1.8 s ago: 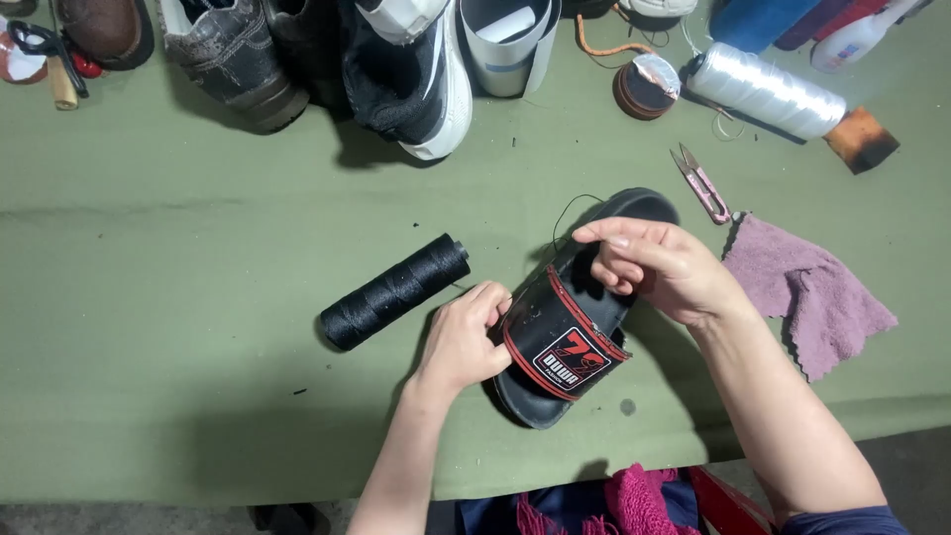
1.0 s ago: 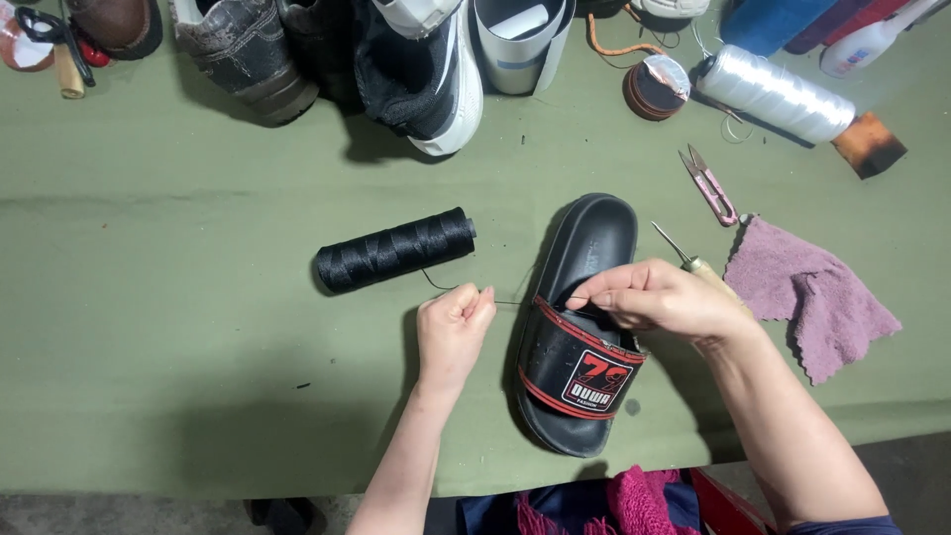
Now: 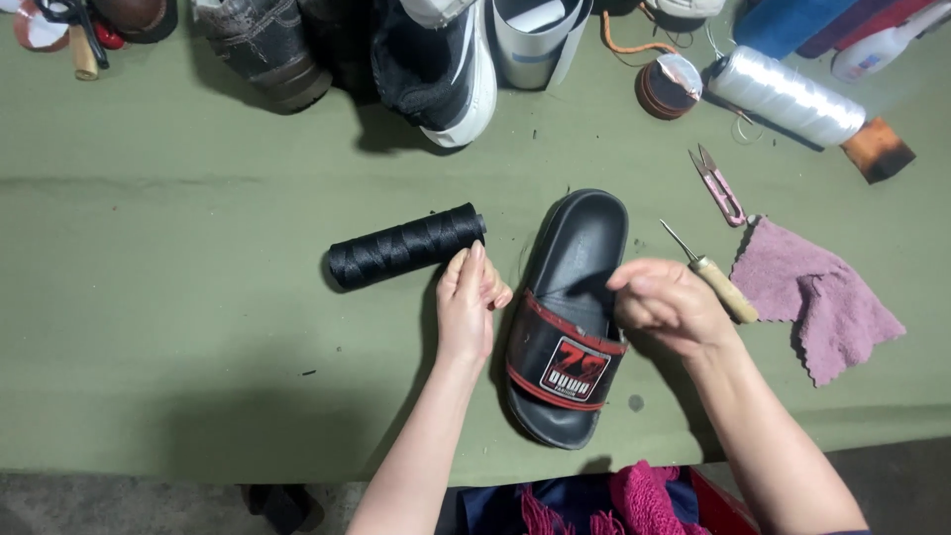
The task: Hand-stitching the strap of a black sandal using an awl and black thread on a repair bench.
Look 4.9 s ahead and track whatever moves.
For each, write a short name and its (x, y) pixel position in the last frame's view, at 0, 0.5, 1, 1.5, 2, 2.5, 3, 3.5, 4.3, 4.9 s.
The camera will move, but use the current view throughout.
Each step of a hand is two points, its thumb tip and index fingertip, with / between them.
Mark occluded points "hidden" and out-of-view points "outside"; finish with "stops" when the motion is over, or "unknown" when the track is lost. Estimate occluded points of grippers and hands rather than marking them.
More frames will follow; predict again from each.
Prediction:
strand of black thread: (520, 293) (509, 286) (557, 296) (536, 285) (519, 293) (496, 293) (502, 295) (514, 309) (487, 294) (469, 288)
left hand: (478, 245)/(475, 283) (486, 245)/(482, 285) (499, 251)/(476, 289) (504, 254)/(481, 292) (497, 248)/(499, 284) (476, 276)/(479, 277) (503, 360)/(488, 314) (491, 308)/(501, 310) (395, 306)/(394, 293) (532, 305)/(530, 266)
right hand: (635, 286)/(609, 278) (651, 314)/(620, 315) (793, 290)/(763, 278) (911, 197)/(916, 163) (566, 237)/(596, 183) (682, 145)/(657, 161) (791, 192)/(829, 142) (578, 362)/(605, 349) (583, 349)/(614, 342) (599, 341)/(611, 334)

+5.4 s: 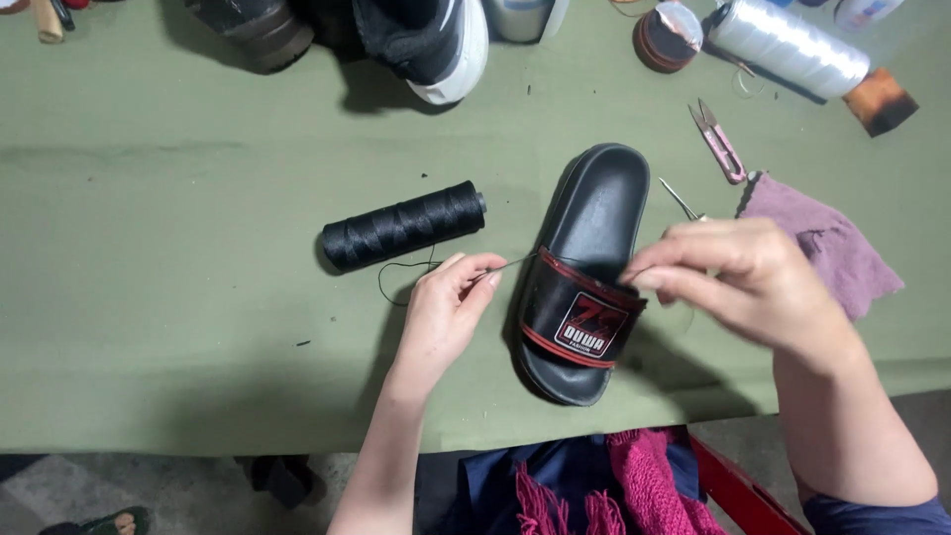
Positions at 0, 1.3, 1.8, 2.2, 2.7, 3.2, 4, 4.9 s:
black slide sandal with red-trimmed strap: (584, 275) (593, 276) (601, 280) (604, 282) (604, 296) stops
wooden-handled awl: (694, 217) (694, 217) (724, 230) (829, 268) (707, 309) (675, 296) (657, 291) (638, 303)
strand of black thread: (514, 263) (534, 256) (495, 261) stops
left hand: (493, 278)/(505, 270) (495, 242)/(502, 257) (524, 331)/(526, 271) (537, 297)/(548, 257) (539, 291)/(543, 262) (532, 303)/(544, 273) (533, 297)/(545, 274) (538, 303)/(553, 277)
right hand: (635, 295)/(624, 289) (564, 306)/(584, 290) (709, 254)/(733, 220) (802, 293)/(799, 267) (684, 342)/(691, 308) (648, 330)/(652, 296) (638, 325)/(642, 294) (633, 339)/(636, 304)

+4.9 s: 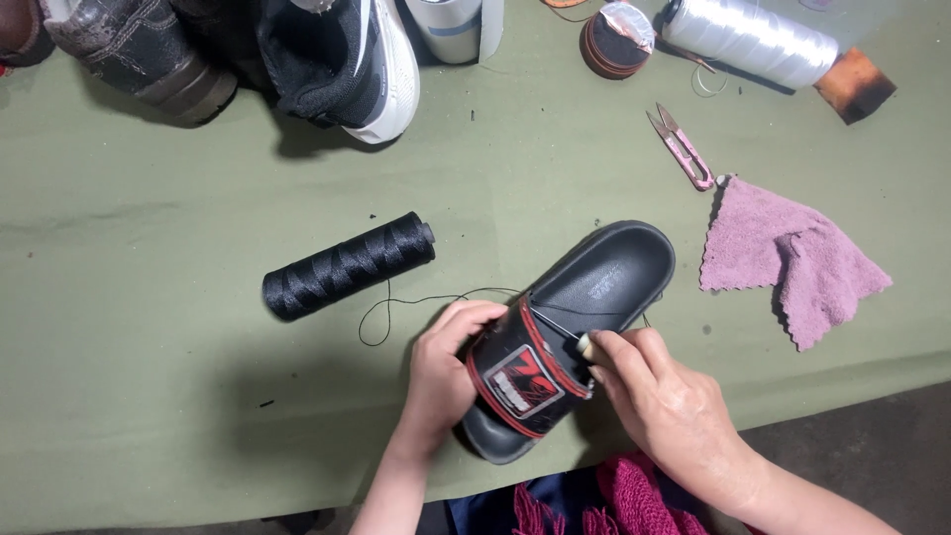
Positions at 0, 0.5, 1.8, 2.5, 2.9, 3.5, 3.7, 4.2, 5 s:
black slide sandal with red-trimmed strap: (562, 342) (589, 341) (568, 336) (559, 322) (554, 316) (554, 324) (560, 330) (564, 334) (563, 315)
wooden-handled awl: (590, 348) (622, 358) (602, 344) (590, 341) (581, 335) (582, 325) (586, 330) (589, 328) (572, 302)
left hand: (497, 342)/(508, 315) (532, 370)/(539, 341) (488, 376)/(506, 333) (487, 361)/(496, 333) (487, 361)/(494, 332) (485, 356)/(495, 333) (495, 353)/(503, 336) (498, 354)/(507, 323) (492, 330)/(510, 306)
right hand: (600, 370)/(600, 333) (636, 379)/(636, 346) (626, 368)/(605, 325) (658, 361)/(586, 315) (628, 354)/(578, 309) (633, 353)/(578, 308) (607, 350)/(581, 306) (600, 349)/(593, 310) (573, 316)/(576, 296)

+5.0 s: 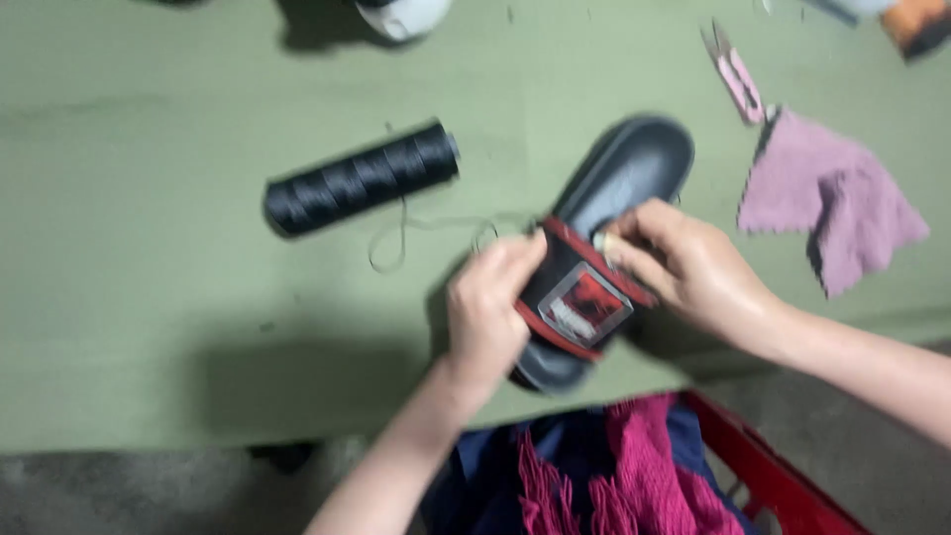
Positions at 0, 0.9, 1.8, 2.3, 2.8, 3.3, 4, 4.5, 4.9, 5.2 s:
black slide sandal with red-trimmed strap: (600, 256) (611, 291) (603, 291) (609, 289) (591, 261) (598, 262) (609, 267) (605, 266) (611, 273) (618, 279)
wooden-handled awl: (608, 244) (623, 277) (630, 290) (642, 289) (612, 277) (622, 274) (631, 292) (624, 287) (632, 293) (641, 297)
strand of black thread: (473, 223) (473, 223) (543, 259) (471, 249) (421, 247) (432, 252) (443, 253) (443, 236) (447, 234) (455, 237)
left hand: (525, 268)/(547, 242) (542, 295)/(561, 277) (536, 263)/(533, 263) (545, 267)/(541, 271) (543, 221)/(533, 232) (554, 222)/(544, 232) (579, 223)/(568, 235) (579, 205)/(570, 223) (583, 211)/(572, 230) (604, 229)/(586, 245)
right hand: (606, 260)/(610, 241) (623, 288)/(613, 264) (627, 307)/(618, 272) (628, 303)/(624, 270) (605, 287)/(608, 249) (607, 291)/(610, 272) (606, 324)/(624, 284) (600, 313)/(620, 281) (608, 322)/(627, 284) (616, 321)/(640, 296)

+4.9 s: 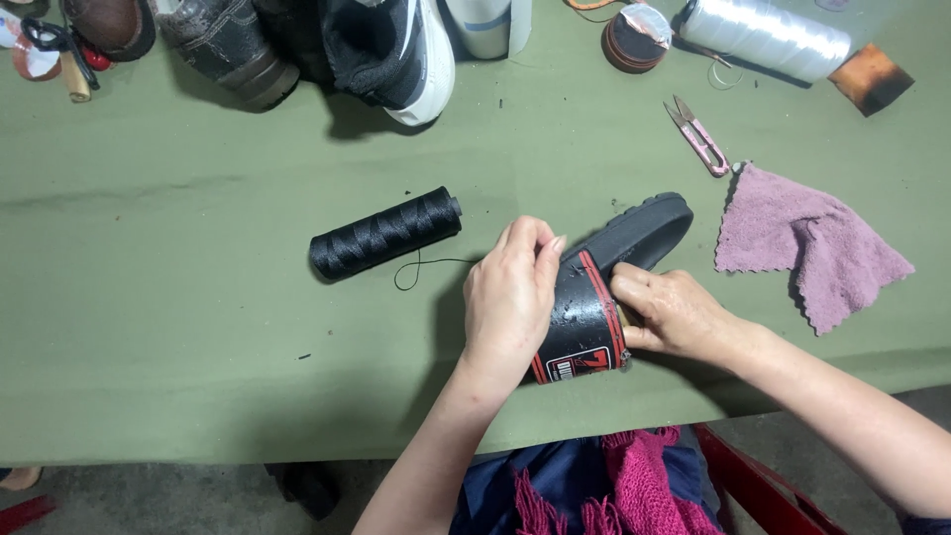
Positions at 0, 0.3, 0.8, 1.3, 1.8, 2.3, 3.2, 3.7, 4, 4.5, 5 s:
wooden-handled awl: (624, 315) (635, 320) (633, 315) (636, 314) (626, 317) (630, 318) (616, 338) (616, 318) (615, 318) (628, 318) (613, 309)
left hand: (554, 237)/(547, 254) (574, 252)/(561, 266) (578, 249)/(565, 259) (575, 245)/(574, 237) (575, 268)/(577, 246) (548, 309)/(575, 286) (510, 272)/(535, 246) (498, 288)/(557, 232) (500, 290)/(555, 241) (507, 287)/(566, 237) (498, 293)/(546, 235)
right hand: (602, 342)/(620, 307) (612, 343)/(635, 319) (613, 329)/(642, 317) (620, 326)/(644, 314) (606, 326)/(634, 320) (618, 315)/(650, 319) (599, 343)/(610, 353) (600, 318)/(615, 338) (602, 319)/(608, 345) (592, 334)/(604, 336) (599, 325)/(627, 329)

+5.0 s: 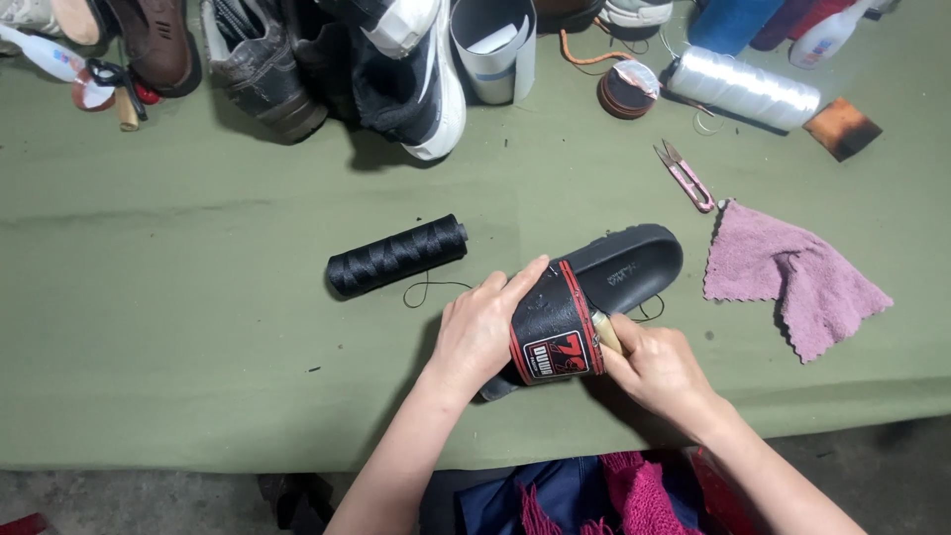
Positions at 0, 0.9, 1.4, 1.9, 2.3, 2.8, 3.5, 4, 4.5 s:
black slide sandal with red-trimmed strap: (572, 312) (586, 330) (586, 343) (591, 343) (584, 340) (582, 336) (581, 335) (594, 332) (599, 331)
wooden-handled awl: (606, 333) (625, 361) (639, 372) (626, 358) (617, 347) (624, 347) stops
strand of black thread: (446, 282) (446, 282) (446, 282) (446, 282) (446, 282) (446, 282) (449, 281) (476, 296) (479, 301)
left hand: (497, 312)/(542, 260) (517, 312)/(554, 274) (522, 375)/(548, 304) (587, 362)/(548, 312) (567, 355)/(534, 310) (522, 305)/(514, 280) (528, 295)/(528, 296) (540, 327)/(543, 332) (553, 337)/(550, 327)
right hand: (593, 347)/(619, 352) (618, 376)/(633, 394) (628, 380)/(623, 384) (631, 362)/(614, 373) (617, 349)/(614, 370) (625, 353)/(601, 351) (618, 365)/(602, 350) (624, 362)/(611, 345) (627, 356)/(614, 364)

